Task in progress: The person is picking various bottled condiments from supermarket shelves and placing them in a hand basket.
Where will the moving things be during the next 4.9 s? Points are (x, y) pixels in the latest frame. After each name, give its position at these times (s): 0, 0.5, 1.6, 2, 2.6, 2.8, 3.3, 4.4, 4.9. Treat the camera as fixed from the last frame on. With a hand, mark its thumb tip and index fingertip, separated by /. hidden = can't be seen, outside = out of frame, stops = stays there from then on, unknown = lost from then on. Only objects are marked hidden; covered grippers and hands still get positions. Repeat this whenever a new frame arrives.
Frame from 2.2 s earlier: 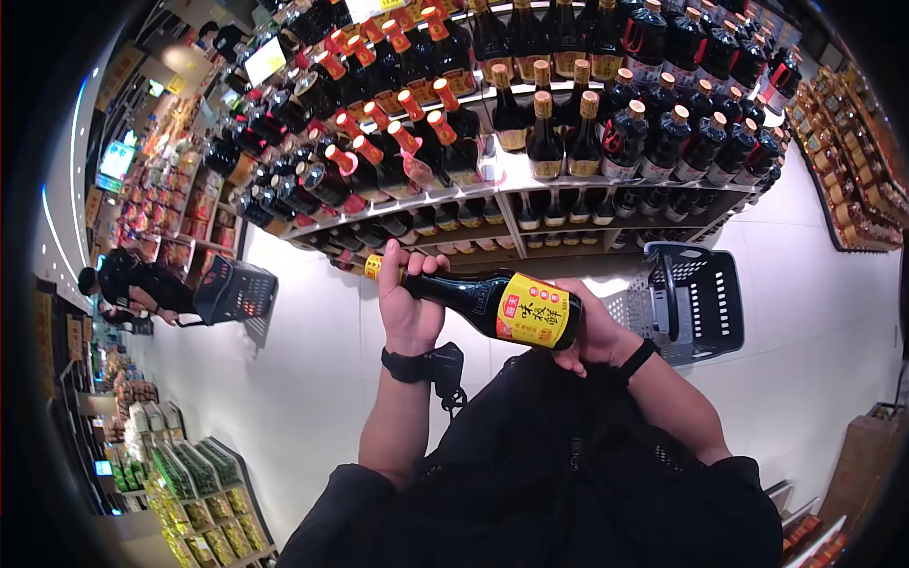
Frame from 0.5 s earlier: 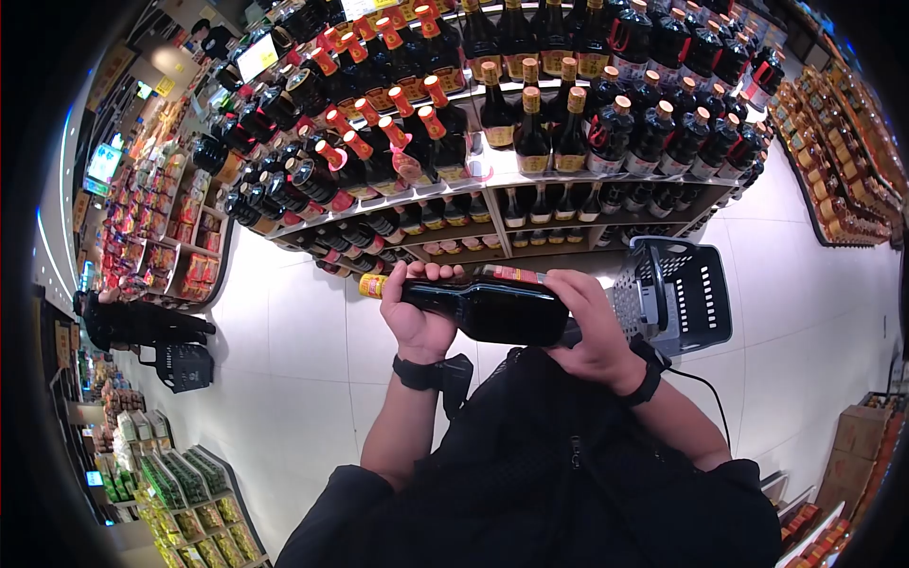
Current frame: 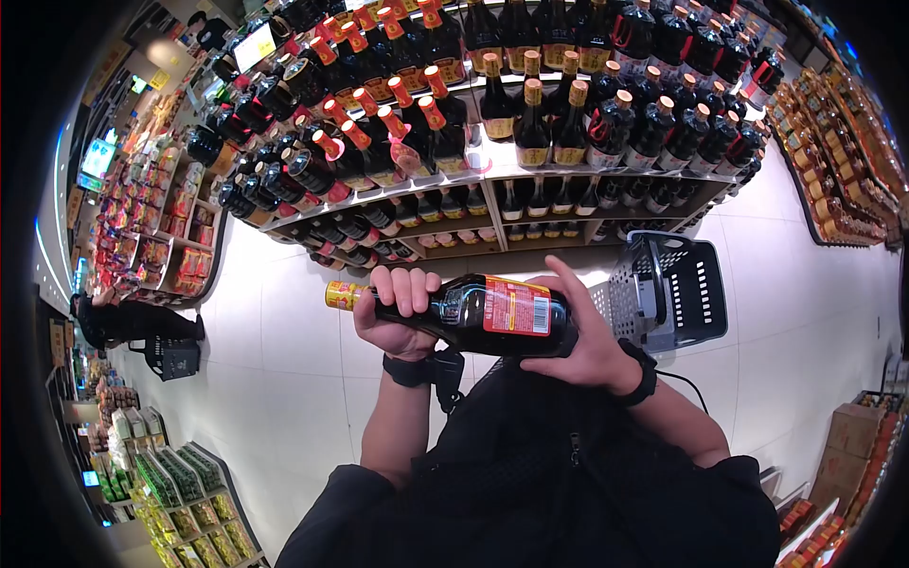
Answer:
soy sauce bottle with yellow cap: (469, 312) (500, 321) (761, 242) (755, 246) (695, 286) (680, 297) (661, 313) (666, 296) hidden
dark plastic shopping basket: (676, 290) (676, 290) (676, 290) (676, 290) (676, 290) (676, 290) (676, 290) (676, 290) (690, 263)
left hand: (358, 294)/(384, 303) (386, 291)/(412, 303) (759, 265)/(761, 247) (707, 244)/(711, 218) (669, 256)/(671, 231) (668, 254)/(673, 242) (662, 256)/(666, 249) (670, 248)/(675, 238) (609, 262)/(608, 249)
right hand: (527, 367)/(546, 263) (554, 376)/(564, 291) (761, 238)/(771, 221) (760, 251)/(767, 250) (700, 290)/(701, 287) (685, 301)/(686, 301) (664, 315)/(666, 319) (660, 297)/(667, 305) (663, 268)/(654, 281)

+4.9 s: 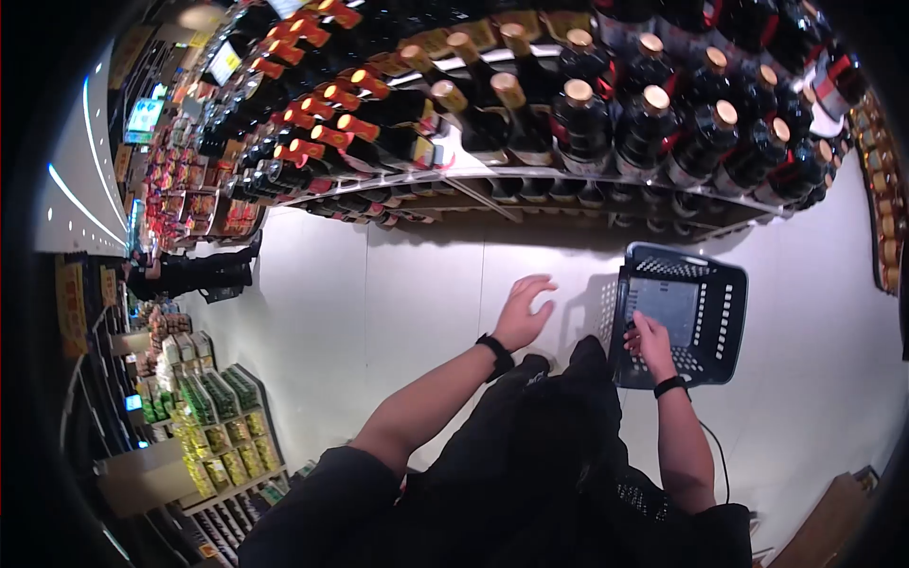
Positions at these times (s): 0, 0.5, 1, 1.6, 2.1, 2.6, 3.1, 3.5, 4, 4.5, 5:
dark plastic shopping basket: (677, 315) (653, 332) (649, 332) (610, 323) (579, 310) (552, 308) (519, 308) (508, 306) (507, 307) (504, 308) (512, 298)
left hand: (549, 305)/(552, 289) (411, 401)/(416, 403) (390, 392)/(396, 391) (382, 386)/(386, 383) (338, 325)/(344, 323) (332, 299)/(338, 298) (316, 301)/(322, 301) (314, 308)/(320, 308) (309, 307)/(314, 307) (317, 297)/(315, 296) (314, 268)/(320, 266)
right hand: (637, 314)/(629, 321) (593, 334)/(596, 341) (596, 328)/(597, 342) (539, 336)/(537, 348) (489, 324)/(492, 332) (448, 326)/(453, 328) (408, 321)/(416, 323) (391, 320)/(401, 324) (386, 316)/(394, 322) (376, 276)/(382, 288) (331, 167)/(339, 163)

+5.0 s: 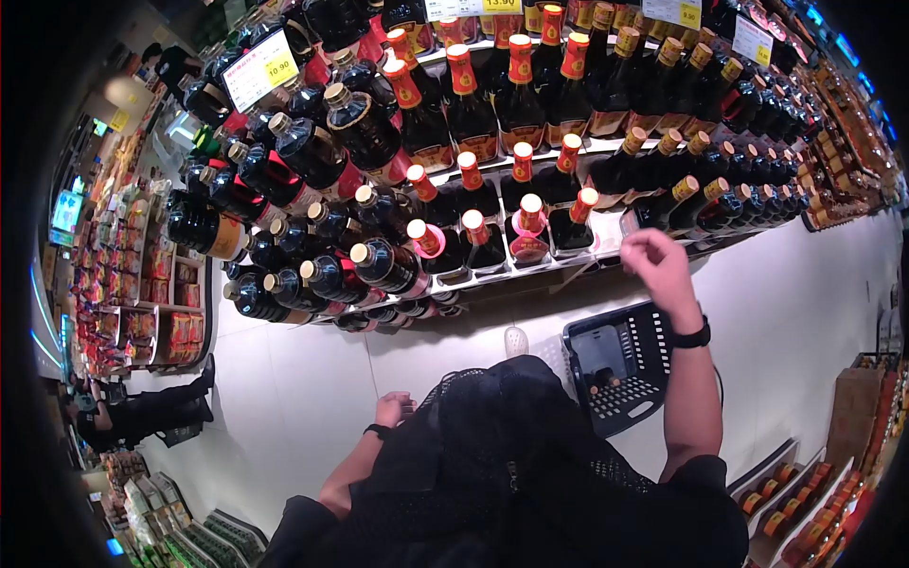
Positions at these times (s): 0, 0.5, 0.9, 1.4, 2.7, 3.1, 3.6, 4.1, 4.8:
dark sauce bottle with red cap: (565, 104) (565, 104) (568, 99) (568, 99) (621, 50) (548, 279) (495, 415) (516, 458) (577, 480)
left hand: (403, 397)/(407, 393) (410, 421)/(413, 416) (425, 435)/(426, 430) (419, 437)/(419, 430) (400, 331)/(401, 320) (414, 284)/(477, 289) (383, 382)/(445, 408) (419, 493)/(458, 443) (507, 540)/(533, 476)
right hand: (624, 251)/(625, 247) (588, 65)/(608, 49) (551, 51)/(563, 45) (553, 46)/(558, 52) outside (761, 159)/(693, 200) (588, 553)/(569, 527) (626, 519)/(603, 520) (695, 504)/(672, 518)

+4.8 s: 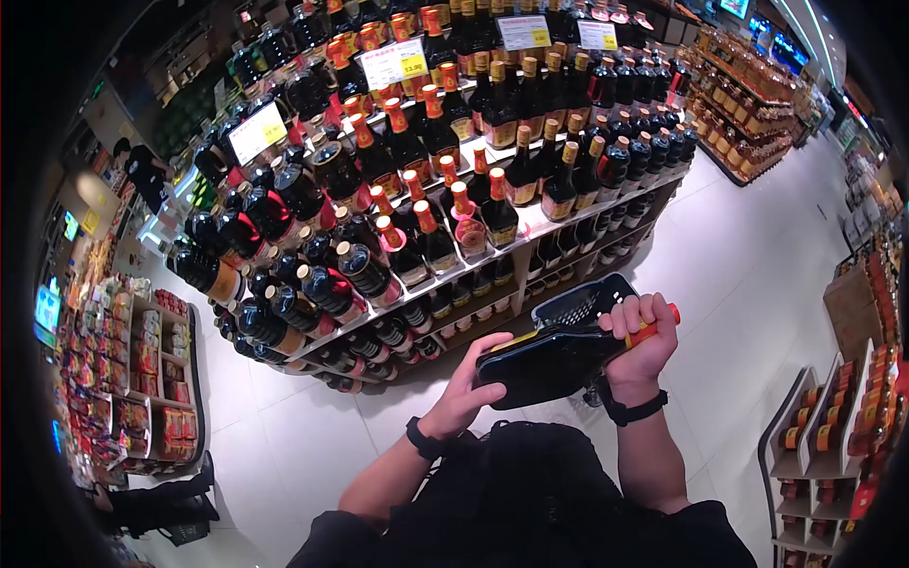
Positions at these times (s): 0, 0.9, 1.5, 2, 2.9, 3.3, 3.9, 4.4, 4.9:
dark sauce bottle with red cap: (560, 359) (675, 345) (686, 347) (693, 347) (672, 353) (643, 365) (639, 370) (677, 328) (701, 301)
left hand: (504, 392)/(509, 337) (646, 387)/(629, 337) (646, 382)/(643, 363) (668, 402)/(639, 346) (639, 417)/(638, 337) (613, 422)/(613, 351) (610, 429)/(604, 359) (665, 384)/(650, 324) (702, 349)/(685, 297)
right hand: (658, 295)/(650, 323) (738, 297)/(728, 315) (728, 282)/(724, 299) (737, 283)/(733, 297) (729, 285)/(722, 305) (704, 292)/(700, 312) (697, 295)/(695, 316) (707, 265)/(708, 280) (707, 247)/(710, 260)

